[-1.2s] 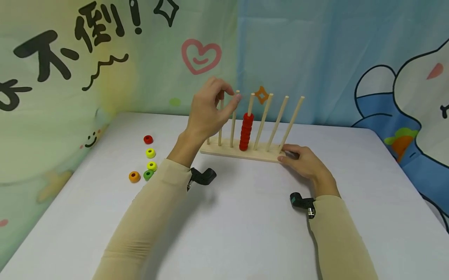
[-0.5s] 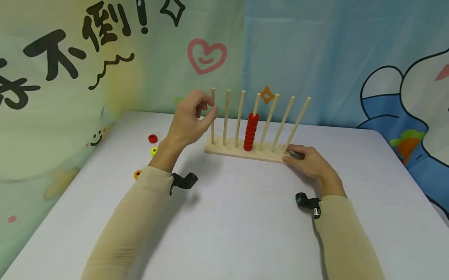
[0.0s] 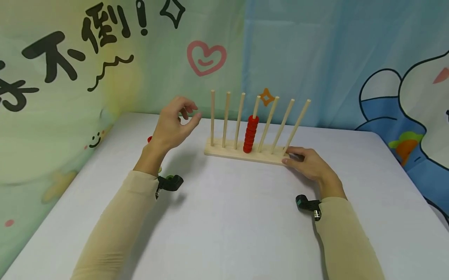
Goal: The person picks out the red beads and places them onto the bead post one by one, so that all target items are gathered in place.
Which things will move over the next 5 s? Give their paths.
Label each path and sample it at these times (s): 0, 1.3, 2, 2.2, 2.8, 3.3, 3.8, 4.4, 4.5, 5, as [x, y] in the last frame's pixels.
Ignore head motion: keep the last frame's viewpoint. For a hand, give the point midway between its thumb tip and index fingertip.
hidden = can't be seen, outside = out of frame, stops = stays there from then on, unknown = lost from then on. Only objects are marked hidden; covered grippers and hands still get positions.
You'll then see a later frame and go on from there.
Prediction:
red bead: [149, 139] [149, 139] [149, 139] [149, 139] [149, 139] [149, 139] [153, 141] [159, 133] [160, 131] [170, 126]
left hand: [204, 114] [171, 124] [158, 127] [157, 129] [161, 137] [163, 140] [163, 142] [170, 134] [171, 132] [183, 128]

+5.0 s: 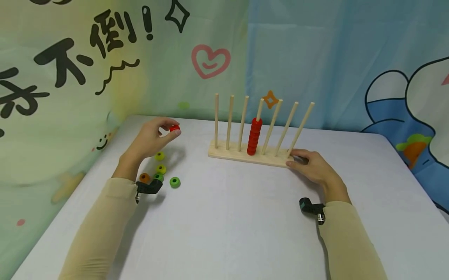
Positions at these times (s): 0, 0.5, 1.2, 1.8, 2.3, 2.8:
red bead: [175, 128] [185, 131] [206, 129] [231, 121] [255, 113] [264, 103]
left hand: [187, 130] [197, 133] [217, 131] [240, 124] [262, 116] [270, 106]

